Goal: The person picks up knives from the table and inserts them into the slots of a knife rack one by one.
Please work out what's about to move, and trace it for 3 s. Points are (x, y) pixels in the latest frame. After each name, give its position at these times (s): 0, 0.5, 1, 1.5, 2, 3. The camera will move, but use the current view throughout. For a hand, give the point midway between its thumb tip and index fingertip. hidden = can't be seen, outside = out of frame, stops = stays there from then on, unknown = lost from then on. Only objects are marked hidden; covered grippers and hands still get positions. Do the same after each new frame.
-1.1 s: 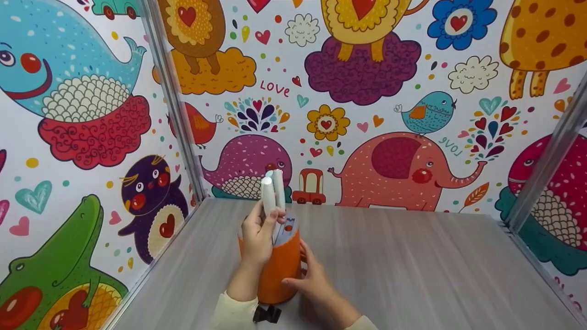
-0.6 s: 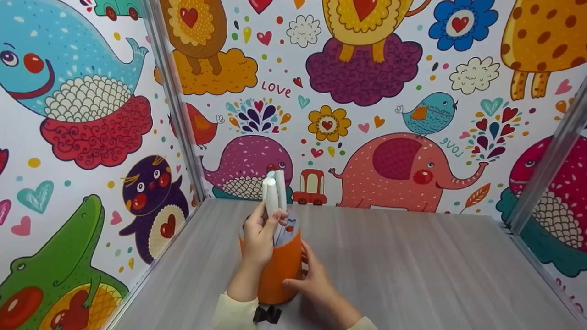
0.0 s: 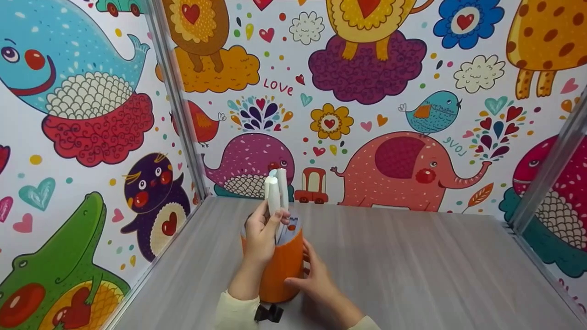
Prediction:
knife with pale white handle: (274, 200) (276, 203) (275, 205) (276, 206) (279, 209) (278, 211)
left hand: (280, 208) (282, 209) (284, 212) (285, 214) (288, 217) (288, 220)

